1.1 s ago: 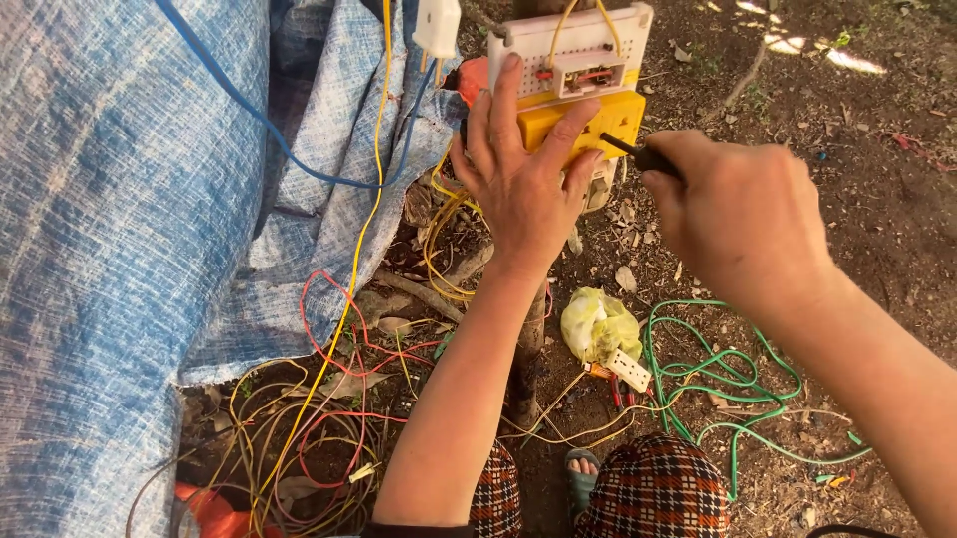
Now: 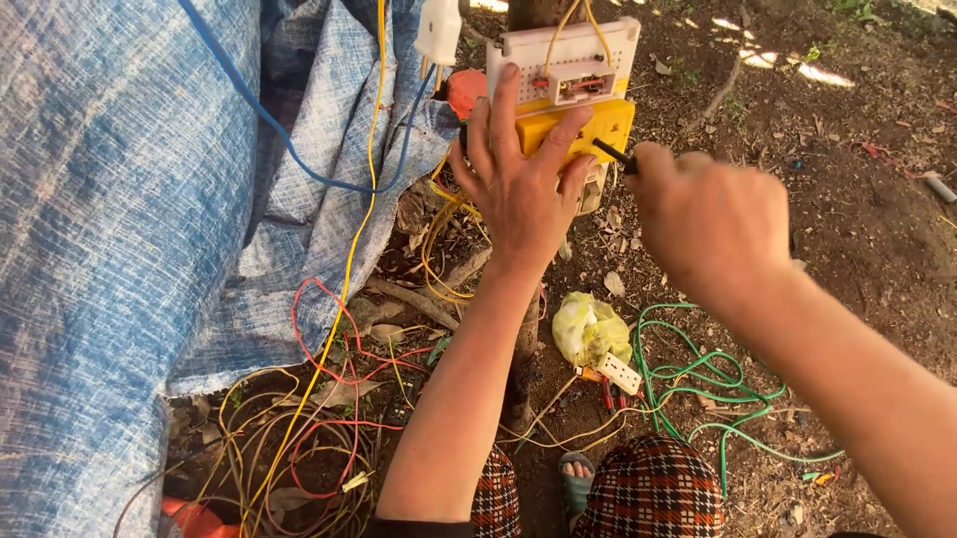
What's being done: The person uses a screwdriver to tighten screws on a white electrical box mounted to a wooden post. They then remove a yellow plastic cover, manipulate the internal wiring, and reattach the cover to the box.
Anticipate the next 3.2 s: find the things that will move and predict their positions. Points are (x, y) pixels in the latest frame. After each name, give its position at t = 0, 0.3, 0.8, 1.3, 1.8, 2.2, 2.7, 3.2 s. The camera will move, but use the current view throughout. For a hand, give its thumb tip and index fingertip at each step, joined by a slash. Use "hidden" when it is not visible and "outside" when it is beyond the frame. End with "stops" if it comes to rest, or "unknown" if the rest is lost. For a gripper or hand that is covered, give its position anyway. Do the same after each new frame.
black screwdriver: (632, 164) (638, 172) (632, 187) (618, 179) (611, 178) stops
left hand: (593, 158)/(584, 112) (590, 160)/(584, 112) (580, 169)/(567, 108) stops
right hand: (628, 177)/(656, 178) (645, 175)/(640, 174) (633, 201)/(661, 190) (613, 195)/(650, 186) (608, 193)/(627, 153) (608, 210)/(631, 159) (650, 184)/(648, 188) (605, 196)/(654, 193)

